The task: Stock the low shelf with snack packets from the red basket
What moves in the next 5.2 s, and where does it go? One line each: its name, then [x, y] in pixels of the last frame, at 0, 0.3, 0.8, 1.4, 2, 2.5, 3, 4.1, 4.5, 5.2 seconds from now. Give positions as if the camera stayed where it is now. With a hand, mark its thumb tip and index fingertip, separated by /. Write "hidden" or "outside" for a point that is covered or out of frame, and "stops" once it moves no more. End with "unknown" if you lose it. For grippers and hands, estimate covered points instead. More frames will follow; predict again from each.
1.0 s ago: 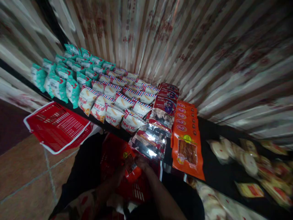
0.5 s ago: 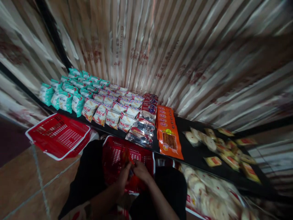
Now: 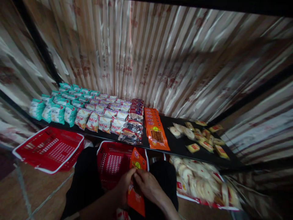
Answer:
orange snack stick packet: [137, 182] [150, 176] [164, 160] [161, 144] [161, 143] [162, 145] [162, 145] [161, 145] [159, 143] [155, 142]
left hand: [138, 169]/[141, 173] [148, 167]/[153, 169] [160, 154]/[164, 154] [161, 146]/[161, 142] [159, 153]/[155, 143] [163, 139]/[163, 133] [165, 141]/[161, 133] [165, 143]/[160, 133] [165, 140]/[159, 132] [162, 140]/[156, 132]
right hand: [136, 173]/[133, 178] [152, 173]/[147, 171] [173, 158]/[171, 151] [168, 141]/[167, 137] [167, 141]/[166, 137] [166, 140]/[166, 137] [167, 133]/[165, 131] [169, 118]/[163, 117] [169, 118]/[161, 118] [158, 116]/[157, 115]

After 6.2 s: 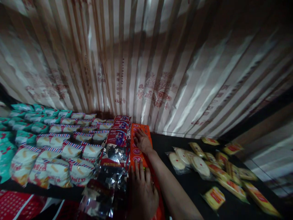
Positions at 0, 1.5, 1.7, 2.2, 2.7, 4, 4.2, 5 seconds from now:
right hand: [136, 138]/[135, 132] [162, 138]/[155, 133] [161, 138]/[155, 134] [159, 138]/[154, 133] [135, 140]/[132, 131] [150, 145]/[148, 141] [149, 146]/[148, 142] [136, 141]/[135, 135]

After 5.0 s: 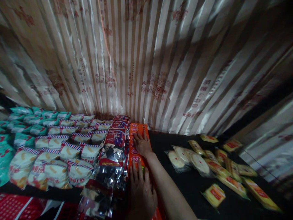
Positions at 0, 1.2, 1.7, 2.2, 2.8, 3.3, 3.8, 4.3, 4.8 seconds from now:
orange snack stick packet: [146, 188] [146, 188] [146, 189] [147, 189] [145, 191] [145, 192] [146, 189] [146, 188] [141, 192]
left hand: [155, 184]/[147, 167] [155, 186]/[146, 168] [156, 185]/[147, 168] [153, 181]/[146, 168] [155, 182]/[147, 166] [154, 182]/[146, 167] [154, 183]/[146, 168] [152, 182]/[146, 167] [161, 218]/[162, 192]
right hand: [135, 140]/[134, 135] [157, 164]/[154, 157] [154, 158]/[153, 150] [154, 159]/[152, 151] [140, 150]/[137, 143] [135, 145]/[135, 139] [159, 160]/[156, 153] [157, 179]/[153, 170] [175, 178]/[169, 166]

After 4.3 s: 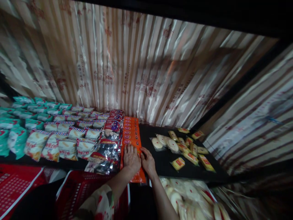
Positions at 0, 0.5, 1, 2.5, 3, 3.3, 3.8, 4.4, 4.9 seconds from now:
round white cracker packet: [173, 145] [173, 145] [173, 144] [176, 191] outside outside outside [168, 172] [157, 131]
left hand: [139, 155]/[135, 147] [142, 172]/[144, 160] [144, 183]/[150, 174] outside/[152, 203] outside outside outside [168, 177]/[165, 180] [155, 145]/[155, 138]
right hand: [142, 154]/[140, 149] [154, 152]/[151, 146] [174, 150]/[172, 147] [196, 201]/[188, 189] [196, 211]/[181, 196] outside outside/[232, 219] [176, 179]/[175, 174] [160, 130]/[159, 130]

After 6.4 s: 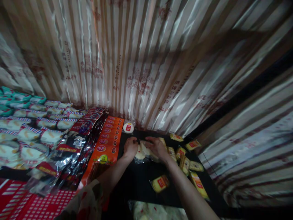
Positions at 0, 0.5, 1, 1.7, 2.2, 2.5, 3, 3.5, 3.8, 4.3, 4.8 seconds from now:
round white cracker packet: [146, 148] [149, 149] [152, 145] [132, 143] [131, 135] [129, 131] stops
round white cracker packet: [140, 153] [140, 153] [140, 153] [140, 153] [140, 153] [140, 153] [140, 153] [140, 153] [137, 153] [136, 163] [140, 168]
left hand: [136, 143]/[138, 140] [145, 153]/[147, 152] [143, 150]/[141, 144] [130, 146]/[129, 145] [129, 147]/[127, 138] [128, 143]/[127, 135] [128, 141]/[130, 134] [129, 143]/[132, 136] [135, 153]/[138, 148] [130, 161]/[131, 154] [135, 161]/[135, 157]
right hand: [144, 142]/[144, 139] [147, 158]/[144, 149] [159, 146]/[156, 145] [135, 147]/[137, 147] [135, 134]/[134, 133] [133, 132]/[132, 131] [133, 132]/[133, 130] [136, 132]/[136, 130] [141, 147]/[136, 142] [136, 170]/[134, 162] [143, 173]/[141, 166]

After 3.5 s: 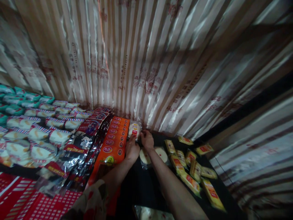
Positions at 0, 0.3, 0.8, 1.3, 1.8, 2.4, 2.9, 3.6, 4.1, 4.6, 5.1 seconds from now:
round white cracker packet: [145, 156] [144, 156] [143, 165] [148, 170] [146, 163] [140, 150] [136, 140] stops
round white cracker packet: [160, 155] [160, 155] [160, 155] [160, 155] [160, 155] [160, 155] [160, 155] [160, 155] [161, 157] [145, 162] [150, 176]
left hand: [136, 145]/[138, 138] [142, 156]/[145, 151] [137, 165]/[138, 157] [142, 164]/[143, 160] [142, 161]/[140, 160] unknown
right hand: [142, 134]/[143, 132] [148, 150]/[143, 144] [144, 175]/[141, 166] [152, 179]/[150, 171] [152, 165]/[154, 162] [144, 151]/[145, 149] [140, 138]/[138, 137] [140, 137]/[139, 135] [149, 147]/[148, 142] [145, 171]/[142, 161] [149, 189]/[149, 172]

